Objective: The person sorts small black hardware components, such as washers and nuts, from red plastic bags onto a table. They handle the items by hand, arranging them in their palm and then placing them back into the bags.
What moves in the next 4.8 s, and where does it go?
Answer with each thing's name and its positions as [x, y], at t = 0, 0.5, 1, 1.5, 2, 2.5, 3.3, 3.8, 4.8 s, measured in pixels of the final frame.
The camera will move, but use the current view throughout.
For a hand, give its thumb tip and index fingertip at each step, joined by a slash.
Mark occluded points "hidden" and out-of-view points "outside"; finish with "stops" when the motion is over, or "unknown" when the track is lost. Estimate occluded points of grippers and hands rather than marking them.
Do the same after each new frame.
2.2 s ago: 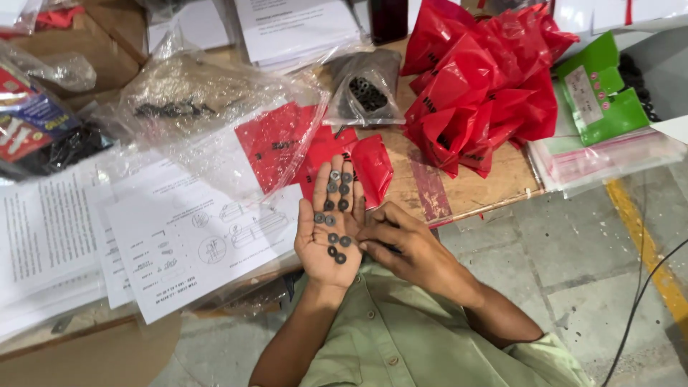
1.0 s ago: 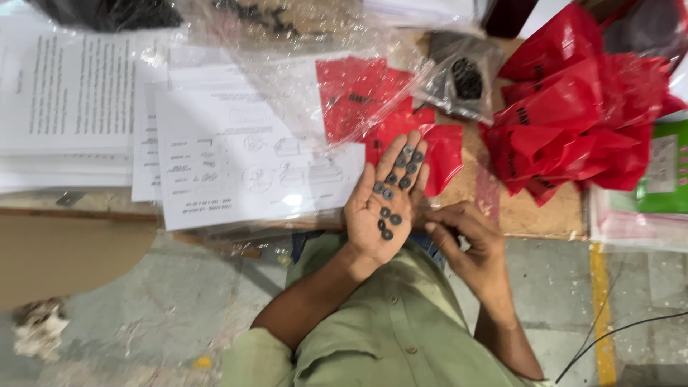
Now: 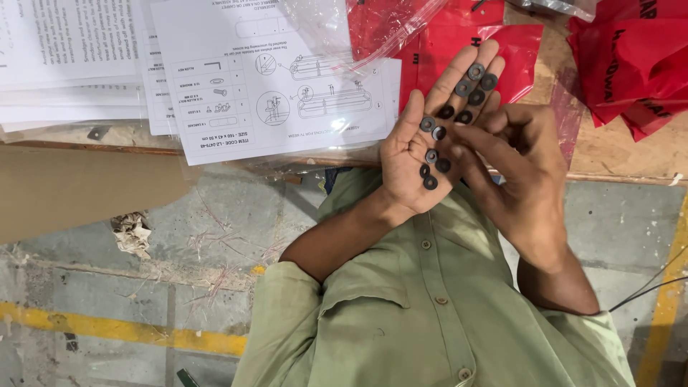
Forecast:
handful of black washers: [451, 123] [450, 123] [445, 128] [445, 127] [447, 127] [437, 156] [449, 129] [458, 127] [508, 172]
left hand: [413, 87]/[472, 47] [409, 87]/[472, 47] [413, 93]/[474, 57] [404, 90]/[466, 53] [403, 89]/[464, 52] [407, 91]/[473, 59] [402, 89]/[465, 54] [415, 85]/[480, 50] [570, 173]/[600, 162]
right hand: [458, 152]/[461, 129] [464, 150]/[470, 129] [439, 153]/[445, 117] [460, 155]/[473, 128] [454, 170]/[464, 131] [431, 143]/[432, 117] [549, 34]/[554, 19] [549, 160]/[548, 131] [568, 177]/[527, 139]

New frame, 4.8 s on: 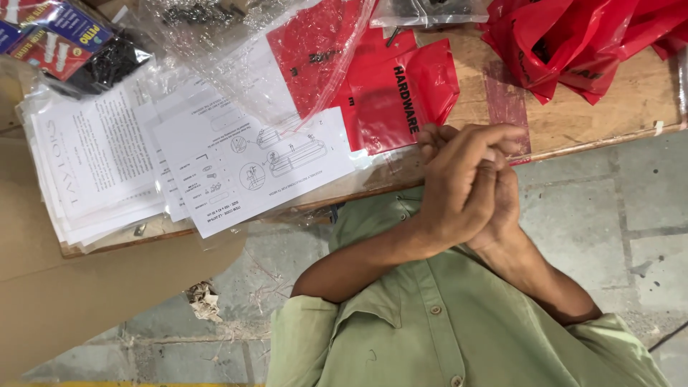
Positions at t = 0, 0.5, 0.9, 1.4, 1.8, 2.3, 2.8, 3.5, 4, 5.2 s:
handful of black washers: [454, 162] [488, 171] [501, 171] [467, 175] [456, 153] hidden hidden hidden hidden hidden
red hardware bag: [406, 97] [434, 96] [429, 131] [428, 118] [443, 133] [437, 116] [404, 128] [401, 129] [407, 133] [410, 141]
left hand: [488, 151]/[509, 134] [461, 100]/[426, 54] [421, 121]/[420, 109] [461, 158]/[466, 142] [440, 140]/[443, 127] [432, 135]/[435, 122] [385, 120]/[384, 106] [378, 132]/[375, 118] [386, 131]/[382, 117] [403, 129]/[395, 116]
right hand: [498, 153]/[453, 130] [508, 137]/[479, 133] [520, 138]/[483, 135] [482, 137]/[462, 135] [488, 107]/[444, 107] [486, 62]/[408, 80] [422, 116]/[405, 118] [399, 43]/[391, 33] [403, 58]/[392, 49] [397, 61]/[382, 66]

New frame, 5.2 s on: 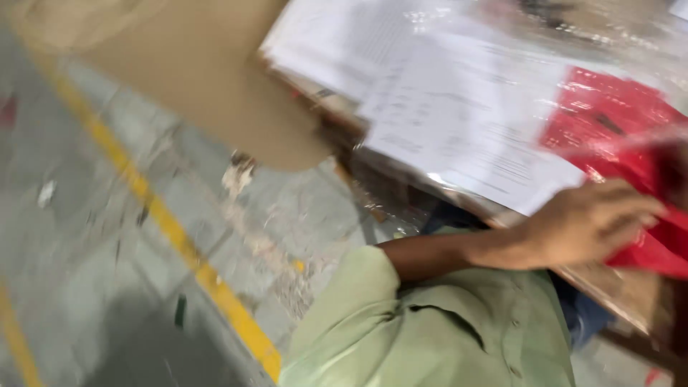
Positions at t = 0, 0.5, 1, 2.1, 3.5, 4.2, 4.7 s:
red hardware bag: [650, 236] [658, 236] [678, 252] [668, 240] [681, 240] [672, 228] [623, 231]
left hand: [644, 222]/[657, 207] [648, 218]/[658, 208] [673, 224]/outside [683, 228]/outside outside outside [658, 220]/[673, 203]
right hand: [670, 171]/[652, 160] outside outside outside outside outside [632, 258]/outside

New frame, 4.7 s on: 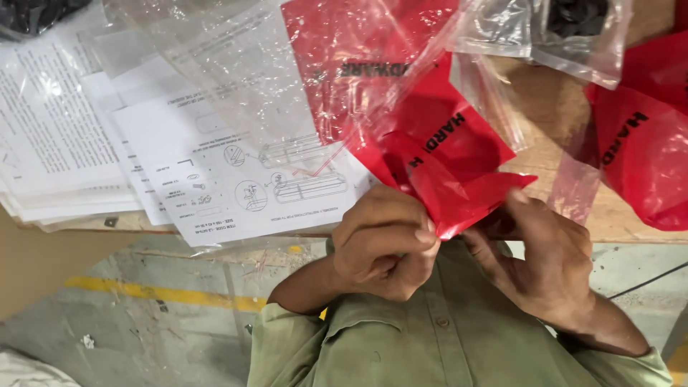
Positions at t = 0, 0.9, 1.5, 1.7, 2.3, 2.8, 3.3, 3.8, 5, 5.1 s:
large clear plastic bag: [312, 65] [334, 91] [256, 75] [305, 48] [315, 2] outside outside outside outside outside
left hand: [435, 232]/[423, 232] [237, 110]/[219, 92] [125, 61]/[86, 47] [175, 64]/[143, 43] unknown
right hand: [467, 230]/[501, 191] [523, 204]/[513, 170] unknown

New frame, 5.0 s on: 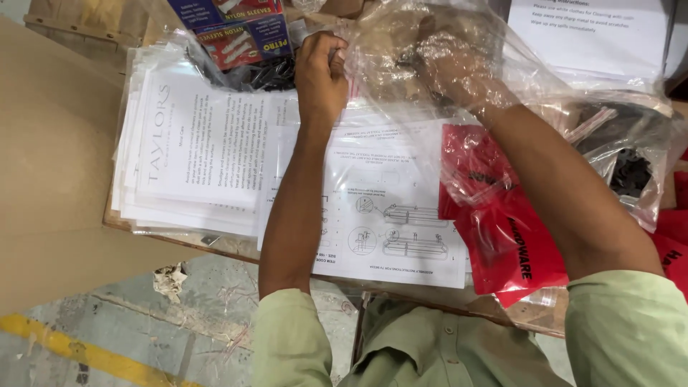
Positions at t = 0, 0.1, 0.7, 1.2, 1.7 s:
bunch of small black fasteners: [419, 56] [414, 58] [420, 61] [400, 60] [442, 50]
right hand: [446, 22]/[437, 17] [444, 26]/[436, 21] [427, 53]/[424, 54] [400, 85]/[401, 79] [436, 53]/[436, 36]

